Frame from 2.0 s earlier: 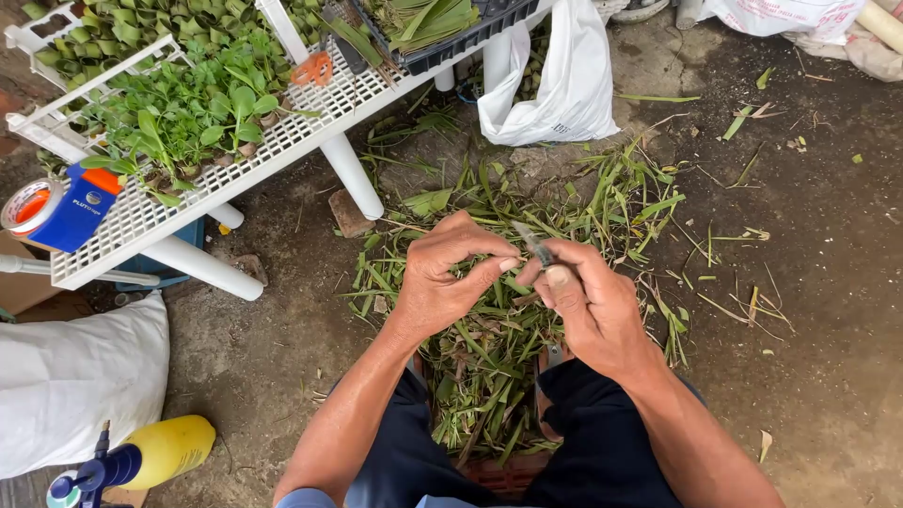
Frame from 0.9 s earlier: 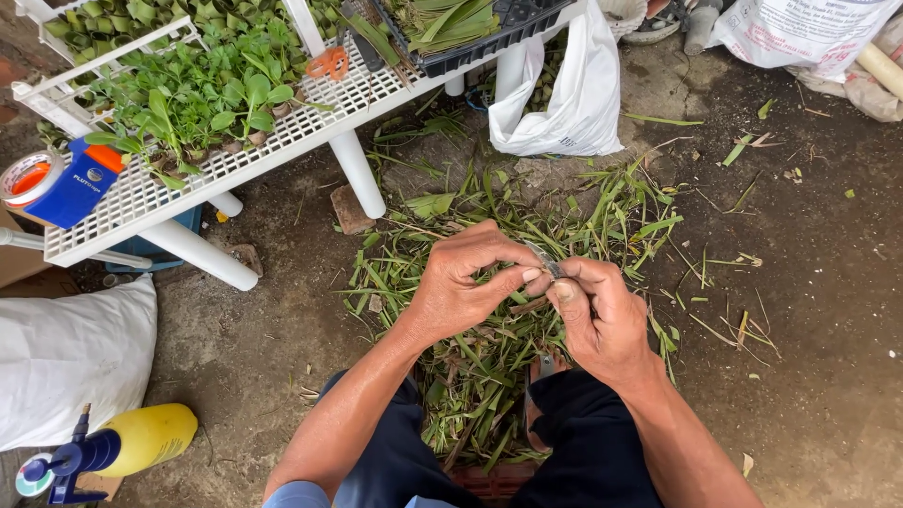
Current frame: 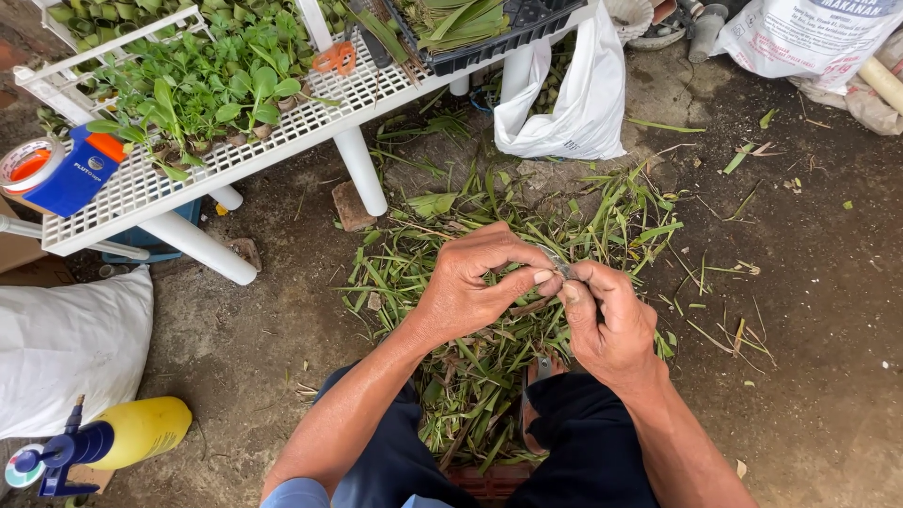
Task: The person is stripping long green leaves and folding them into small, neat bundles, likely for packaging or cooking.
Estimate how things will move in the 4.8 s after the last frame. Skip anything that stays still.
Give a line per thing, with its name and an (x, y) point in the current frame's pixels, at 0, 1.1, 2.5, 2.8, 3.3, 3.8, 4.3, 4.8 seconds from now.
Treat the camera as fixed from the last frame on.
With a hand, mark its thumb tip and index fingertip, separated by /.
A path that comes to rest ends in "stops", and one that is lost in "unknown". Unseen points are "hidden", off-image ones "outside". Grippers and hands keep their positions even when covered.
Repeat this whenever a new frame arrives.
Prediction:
left hand: (548, 270)/(556, 269) (547, 263)/(556, 268) (549, 274)/(562, 266) (537, 264)/(548, 259) (542, 270)/(554, 269) (529, 262)/(538, 256) (538, 265)/(544, 265) (532, 261)/(537, 255)

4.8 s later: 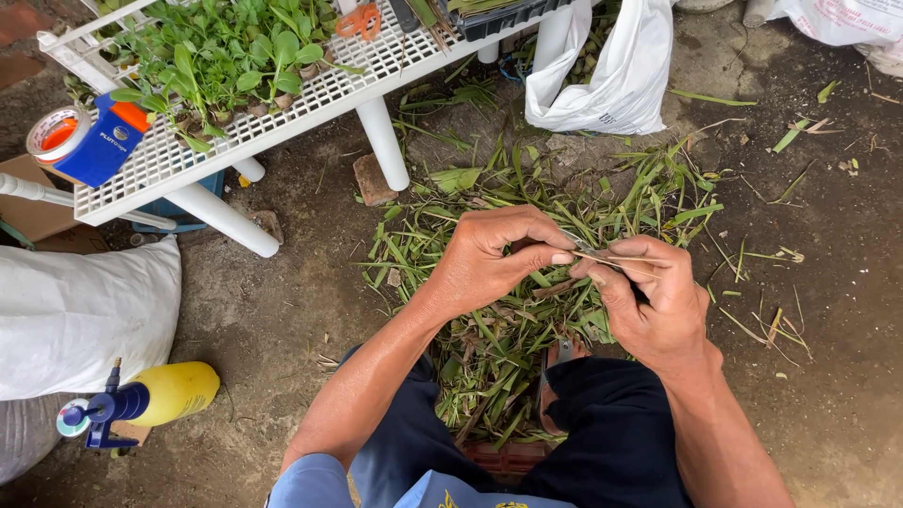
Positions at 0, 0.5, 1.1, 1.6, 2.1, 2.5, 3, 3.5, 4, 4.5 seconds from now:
small knife with black handle: (594, 251) (587, 257) (585, 255) (574, 257) (587, 249) (604, 246) (593, 250) (587, 251) (575, 263) (571, 278)
thin bamboo stick: (602, 258) (597, 265) (597, 259) (590, 259) (601, 253) (610, 251) (606, 257) (609, 259) (599, 272) (595, 288)
left hand: (567, 248)/(574, 242) (572, 258)/(578, 253) (580, 254)/(586, 256) (573, 258)/(582, 257) (581, 254)/(592, 243) (579, 249)/(587, 252) (582, 248)/(588, 253) (583, 253)/(589, 251) (575, 267)/(577, 268) (574, 280)/(578, 280)
right hand: (599, 268)/(620, 249) (591, 273)/(606, 258) (599, 268)/(611, 249) (596, 273)/(603, 253) (604, 265)/(611, 246) (602, 262)/(614, 247) (601, 269)/(612, 251) (595, 268)/(602, 249) (581, 280)/(591, 259) (587, 295)/(599, 275)

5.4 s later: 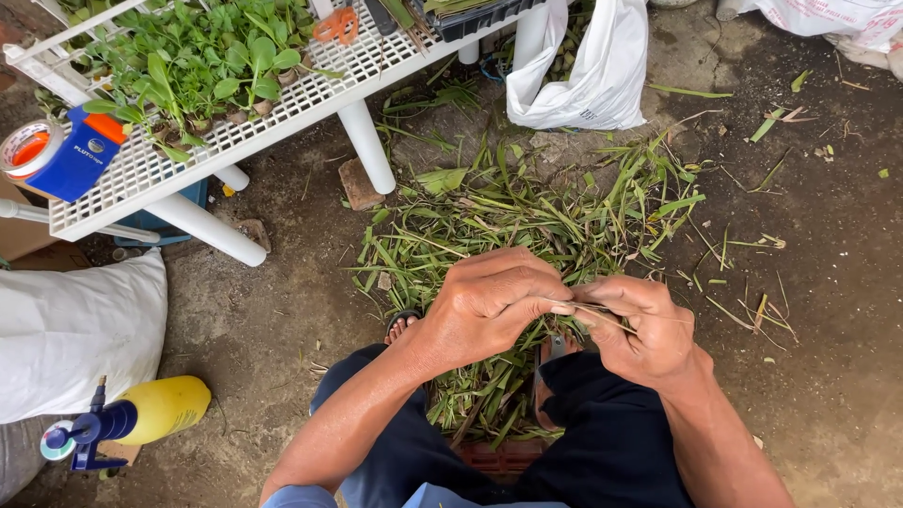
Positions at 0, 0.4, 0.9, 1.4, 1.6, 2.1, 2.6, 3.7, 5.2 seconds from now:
small knife with black handle: hidden hidden hidden hidden hidden hidden hidden (576, 247) (609, 226)
thin bamboo stick: (584, 309) (585, 315) (580, 311) (603, 299) (602, 300) (608, 303) (609, 307) (580, 250) (526, 233)
left hand: (561, 294)/(571, 300) (558, 299)/(563, 309) (556, 294)/(557, 303) (554, 287)/(567, 281) (558, 284)/(566, 285) (559, 281)/(566, 285) (565, 284)/(572, 289) (554, 259)/(565, 257) (527, 228)/(531, 219)
right hand: (578, 309)/(594, 288) (565, 310)/(573, 299) (571, 307)/(580, 298) (581, 297)/(591, 288) (581, 299)/(592, 289) (573, 294)/(587, 285) (571, 297)/(581, 285) (580, 261)/(587, 250) (574, 233)/(565, 222)

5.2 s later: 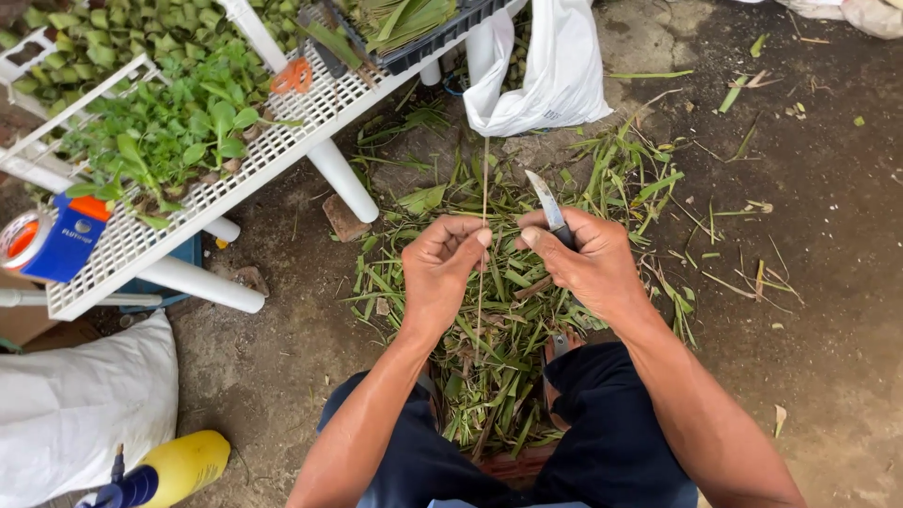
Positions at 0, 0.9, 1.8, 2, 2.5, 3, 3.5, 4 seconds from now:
small knife with black handle: (556, 222) (572, 214) hidden hidden hidden (602, 212) (442, 141) (357, 95)
thin bamboo stick: (483, 240) (506, 284) (412, 196) (429, 166) (480, 142) (358, 102) (275, 140) (245, 148)
left hand: (483, 235)/(485, 226) (516, 268)/(522, 259) (415, 194)/(417, 191) (434, 171)/(433, 171) (479, 141)/(481, 137) (349, 83)/(351, 79) (275, 145)/(279, 140) (246, 157)/(250, 153)
right hand: (525, 234)/(514, 225) (538, 223)/(535, 213) (530, 240)/(493, 166) (560, 105)/(518, 45) (615, 137)/(566, 102) (610, 229)/(571, 207) (451, 158)/(427, 140) (352, 106)/(349, 80)

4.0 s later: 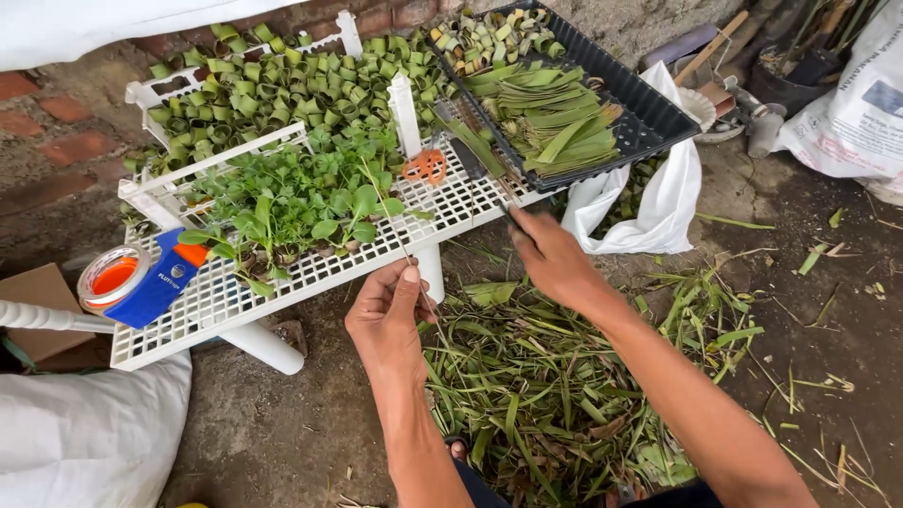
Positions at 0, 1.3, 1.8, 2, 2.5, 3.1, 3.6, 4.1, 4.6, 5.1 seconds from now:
small knife with black handle: (514, 219) (457, 177) stops
thin bamboo stick: (411, 261) (445, 281) (528, 308) (555, 304) (656, 288) (707, 326) (710, 325) (698, 307) (601, 325) (584, 366)
bunch of green leaf strips: hidden hidden hidden hidden hidden hidden (524, 94) (587, 154) (526, 296) (529, 323)
left hand: (410, 271)/(412, 265) (436, 271)/(440, 265) (505, 276)/(505, 276) (544, 283)/(543, 286) (564, 175)/(549, 194) (522, 133)/(522, 133) (505, 105)/(511, 111) (599, 189)/(601, 179) (576, 305)/(572, 305) (581, 350)/(582, 345)
right hand: (519, 235)/(514, 205) (472, 242)/(465, 243) (577, 377)/(554, 374) (611, 381)/(591, 374) (677, 361)/(659, 346) (726, 398)/(715, 371) (724, 398)/(708, 377) (720, 383)/(698, 352) (636, 411)/(618, 390) (630, 410)/(622, 372)

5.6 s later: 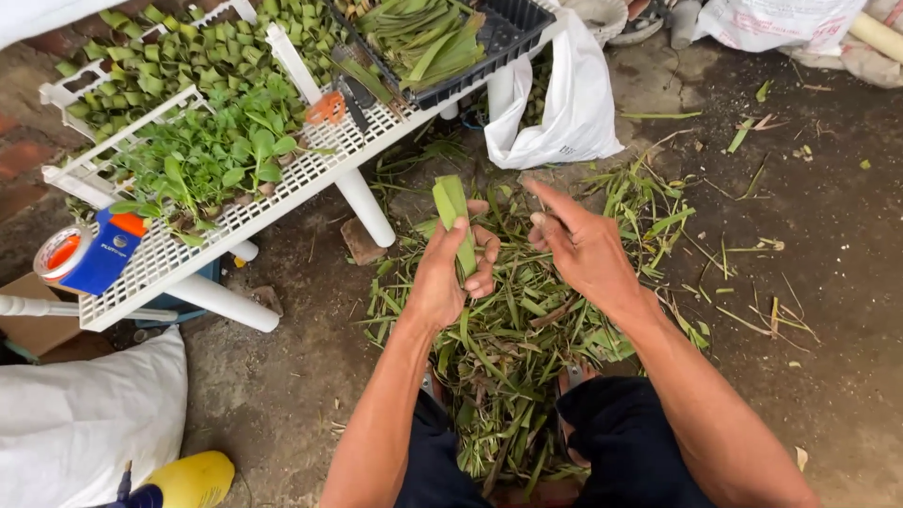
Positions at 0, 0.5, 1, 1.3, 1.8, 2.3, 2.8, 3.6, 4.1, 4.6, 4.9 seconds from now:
thin bamboo stick: (543, 206) (562, 233) (549, 224) (546, 227) (574, 231) (574, 237) hidden hidden (565, 237) hidden hidden
bunch of green leaf strips: (456, 223) (496, 226) (496, 238) (475, 234) (496, 253) (503, 254) (490, 246) (457, 237) (484, 250) (488, 235) (485, 245)
single green leaf strip: hidden hidden (518, 240) (509, 251) (541, 264) (545, 269) (544, 259) (517, 244) (529, 253) stops
left hand: (461, 220)/(487, 208) (512, 245)/(523, 241) (522, 270)/(524, 250) (507, 248)/(508, 251) (530, 276)/(531, 269) (539, 280)/(536, 264) (539, 269)/(529, 252) (507, 250)/(505, 232) (516, 260)/(522, 233) (501, 237)/(532, 246) (534, 268)/(525, 256)
right hand: (542, 218)/(529, 183) (544, 236)/(535, 224) (526, 239)/(526, 228) (546, 236)/(530, 208) (558, 229)/(548, 214) (556, 228)/(547, 213) (569, 224)/(554, 206) (530, 254)/(523, 242) (528, 255)/(531, 232) (537, 253)/(533, 242) (540, 252)/(539, 246)

